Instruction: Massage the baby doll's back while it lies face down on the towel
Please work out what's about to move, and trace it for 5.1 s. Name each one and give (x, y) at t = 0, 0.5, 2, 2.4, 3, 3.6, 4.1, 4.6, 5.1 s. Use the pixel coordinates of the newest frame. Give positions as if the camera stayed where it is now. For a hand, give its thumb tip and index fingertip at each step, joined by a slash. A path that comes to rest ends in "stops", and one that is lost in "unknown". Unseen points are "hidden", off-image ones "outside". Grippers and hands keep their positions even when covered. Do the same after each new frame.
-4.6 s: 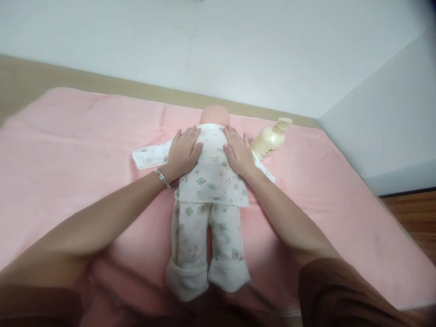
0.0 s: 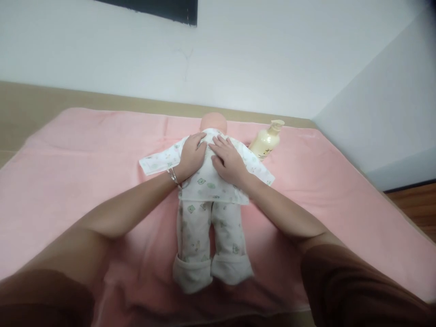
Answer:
left hand: (203, 143)/(207, 135) (202, 143)/(207, 136) (203, 142)/(205, 136) (210, 148)/(209, 137) (210, 150)/(211, 137) (208, 145)/(207, 138) (209, 150)/(212, 140) (212, 152)/(213, 141) (205, 145)/(210, 138)
right hand: (212, 157)/(206, 145) (212, 155)/(214, 139) (209, 160)/(205, 145) (216, 152)/(219, 139) (217, 148)/(218, 136) (220, 143)/(217, 137) (216, 148)/(216, 138) (214, 144)/(216, 134) (211, 153)/(210, 138)

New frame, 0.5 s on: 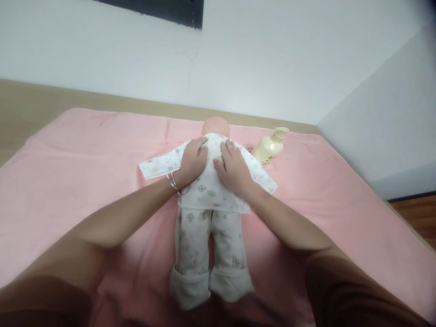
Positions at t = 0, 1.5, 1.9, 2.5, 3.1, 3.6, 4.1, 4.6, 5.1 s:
left hand: (204, 148)/(209, 140) (205, 147)/(207, 141) (211, 154)/(211, 142) (212, 155)/(213, 142) (210, 150)/(208, 143) (211, 156)/(214, 145) (214, 158)/(215, 146) (207, 151)/(212, 143) (205, 154)/(208, 139)
right hand: (214, 161)/(216, 144) (211, 166)/(207, 150) (218, 158)/(221, 144) (219, 153)/(220, 141) (222, 148)/(220, 142) (218, 154)/(218, 142) (216, 149)/(218, 139) (213, 159)/(212, 143) (210, 165)/(209, 148)

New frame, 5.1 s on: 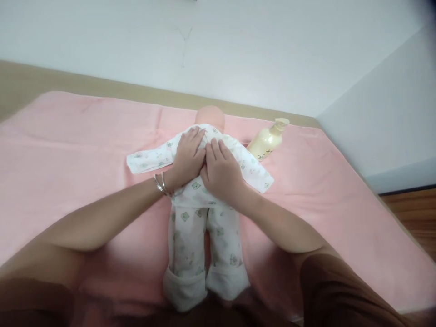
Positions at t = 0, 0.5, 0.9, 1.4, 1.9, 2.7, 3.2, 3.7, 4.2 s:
left hand: (201, 147)/(204, 131) (204, 149)/(203, 133) (204, 149)/(206, 133) (208, 154)/(212, 143) (203, 143)/(201, 131) (203, 143)/(205, 134) (206, 147)/(208, 136) (210, 150)/(211, 141) (205, 141)/(206, 134)
right hand: (206, 159)/(206, 141) (215, 144)/(217, 131) (211, 152)/(215, 136) (213, 146)/(219, 132) (210, 148)/(215, 134) (209, 151)/(213, 139) (211, 146)/(215, 134) (216, 138)/(214, 138) (212, 146)/(205, 145)

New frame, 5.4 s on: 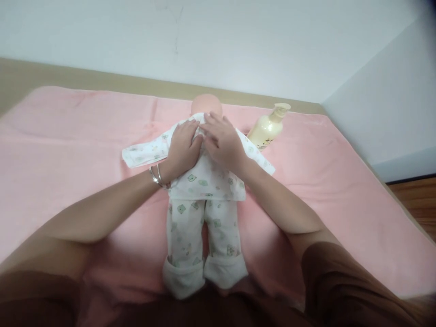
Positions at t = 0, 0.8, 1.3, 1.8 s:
left hand: (200, 134)/(206, 125) (200, 134)/(206, 125) (207, 116)/(214, 107) (248, 99)/(265, 112)
right hand: (208, 137)/(194, 124) (214, 133)/(200, 117) (288, 82)/(287, 53) (260, 85)/(252, 104)

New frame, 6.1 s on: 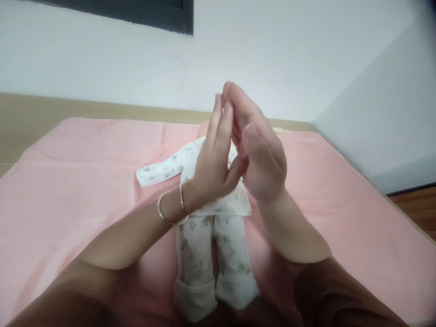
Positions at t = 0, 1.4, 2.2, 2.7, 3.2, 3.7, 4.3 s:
right hand: (238, 123)/(219, 93) (209, 163)/(210, 148) (212, 157)/(208, 145) (209, 167)/(206, 150) (210, 164)/(210, 148) (215, 154)/(214, 140) (215, 152)/(219, 139)

